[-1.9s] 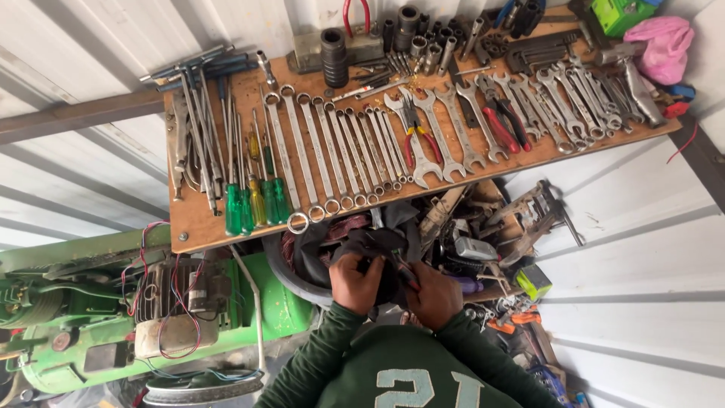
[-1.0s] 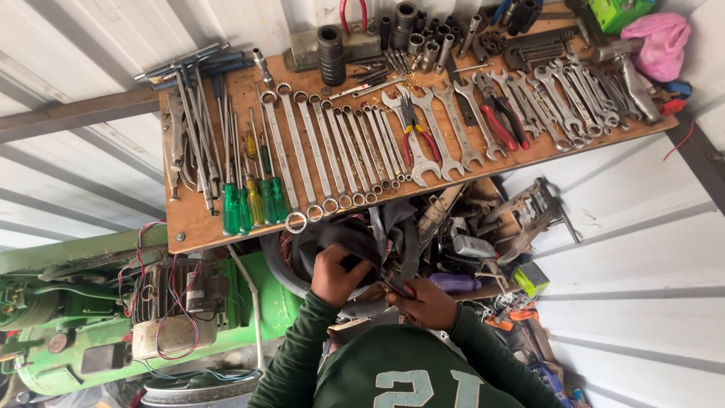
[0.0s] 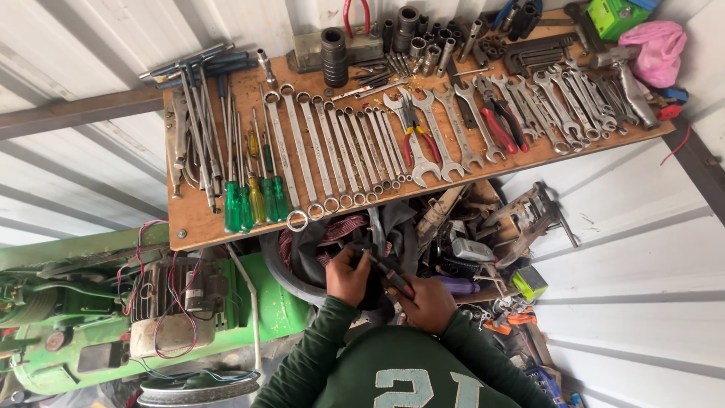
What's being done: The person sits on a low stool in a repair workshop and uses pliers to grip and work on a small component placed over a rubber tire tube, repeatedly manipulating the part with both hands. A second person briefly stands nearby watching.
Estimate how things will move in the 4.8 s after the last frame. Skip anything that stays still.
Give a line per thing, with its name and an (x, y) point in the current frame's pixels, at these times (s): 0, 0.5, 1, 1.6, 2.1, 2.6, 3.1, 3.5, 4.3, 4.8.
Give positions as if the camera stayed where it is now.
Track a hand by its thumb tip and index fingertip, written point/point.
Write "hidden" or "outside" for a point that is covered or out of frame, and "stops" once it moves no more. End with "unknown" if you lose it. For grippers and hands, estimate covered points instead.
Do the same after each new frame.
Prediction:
red and black handled circlip pliers: (393, 278) (397, 274) (399, 274) (398, 271) (390, 258) (413, 260) (407, 278) (403, 276) (411, 271) (398, 269)
dark cloth rag: (362, 270) (377, 270) (375, 266) (383, 266) (365, 260) (344, 262) (370, 261) (362, 264) (370, 263) (363, 265)
left hand: (367, 252)/(363, 257) (380, 268)/(383, 265) (380, 265)/(383, 266) (388, 263)/(392, 260) (369, 244)/(365, 258) (318, 254)/(320, 253) (383, 269)/(383, 266) (363, 257)/(360, 266) (393, 276)/(385, 267) (370, 253)/(358, 269)
right hand: (391, 290)/(395, 284) (391, 290)/(392, 304) (399, 288)/(397, 305) (392, 287)/(396, 296) (401, 275)/(403, 251) (426, 268)/(432, 252) (420, 287)/(417, 264) (414, 290)/(413, 266) (420, 285)/(421, 263) (411, 287)/(412, 262)

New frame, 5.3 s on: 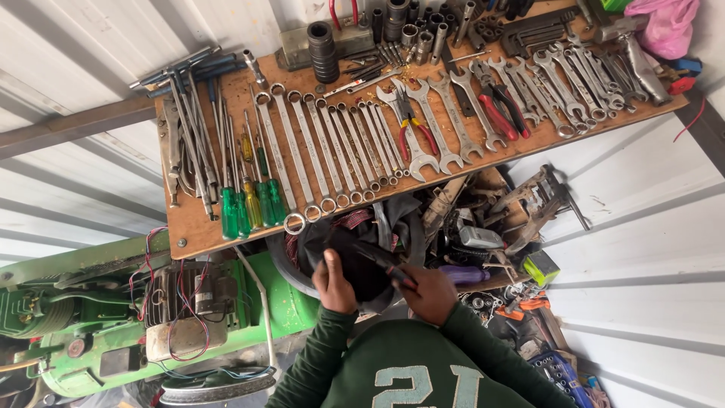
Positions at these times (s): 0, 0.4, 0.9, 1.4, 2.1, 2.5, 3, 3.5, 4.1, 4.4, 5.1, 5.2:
red and black handled circlip pliers: (399, 275) (405, 261) (392, 279) (415, 268) (396, 251) (421, 249) (444, 262) (443, 266) (436, 273) stops
dark cloth rag: (356, 261) (356, 256) (355, 262) (344, 249) (349, 242) stops
left hand: (330, 251)/(342, 264) (338, 253)/(345, 251) (321, 244)/(323, 238) (340, 240)/(326, 241) (392, 271)/(391, 268) (406, 252)/(404, 243) (432, 246)/(429, 225) (427, 251)/(418, 225) (416, 255)/(412, 228) (413, 256)/(406, 230) (395, 252)/(420, 251) (392, 250)/(421, 251)
right hand: (395, 285)/(397, 275) (404, 274)/(396, 282) (402, 285)/(400, 276) (416, 289)/(412, 285) (416, 263)/(410, 281) (438, 254)/(419, 270) (455, 273)/(446, 285) (456, 268)/(444, 279) (454, 270)/(423, 296) (452, 271)/(423, 302) (455, 275)/(423, 298) (457, 274)/(422, 296)

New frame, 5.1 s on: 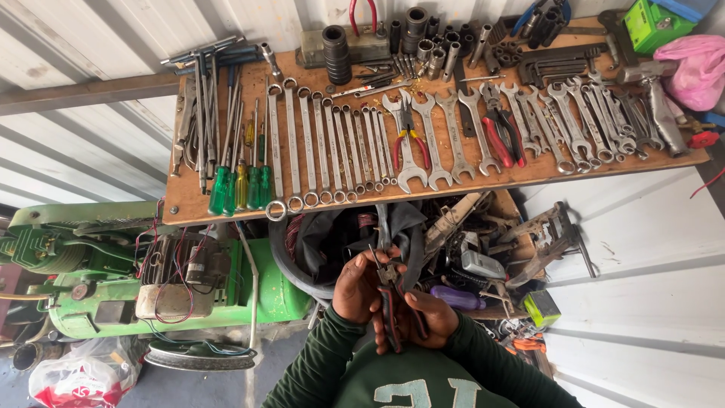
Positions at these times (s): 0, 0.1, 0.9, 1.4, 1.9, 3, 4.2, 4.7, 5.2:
red and black handled circlip pliers: (392, 288) (393, 287) (397, 286) (400, 286) (396, 285) (364, 266) (369, 288) (374, 288) (352, 285)
left hand: (357, 257)/(382, 260) (354, 255)/(384, 261) (374, 261)/(391, 258) (377, 264)/(392, 255) (362, 251)/(370, 260) (378, 272)/(373, 262) (375, 306)/(371, 295) (380, 306)/(378, 294) (356, 302)/(379, 282)
right hand: (410, 290)/(375, 307) (411, 290)/(376, 305) (402, 298)/(381, 306) (399, 298)/(389, 308) (396, 292)/(400, 276) (390, 290)/(400, 262) (407, 276)/(400, 267) (407, 279)/(405, 268) (412, 274)/(406, 266)

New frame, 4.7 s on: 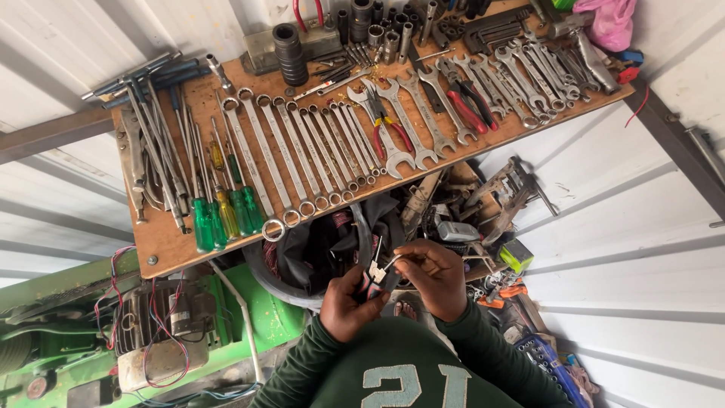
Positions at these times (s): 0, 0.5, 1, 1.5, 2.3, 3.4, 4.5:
red and black handled circlip pliers: (375, 280) (352, 283) (340, 264) (358, 268) (379, 266) (365, 266) (367, 255)
left hand: (385, 296)/(379, 286) (362, 299)/(377, 274) (335, 275)/(373, 254) (361, 267)/(385, 256) (363, 252)/(373, 234) (365, 261)/(362, 243) (360, 262)/(364, 253)
right hand: (404, 264)/(400, 253) (408, 257)/(399, 251) (393, 261)/(363, 260) (387, 289)/(339, 277) (375, 279)/(372, 287) (368, 282)/(357, 289) (378, 263)/(373, 283)

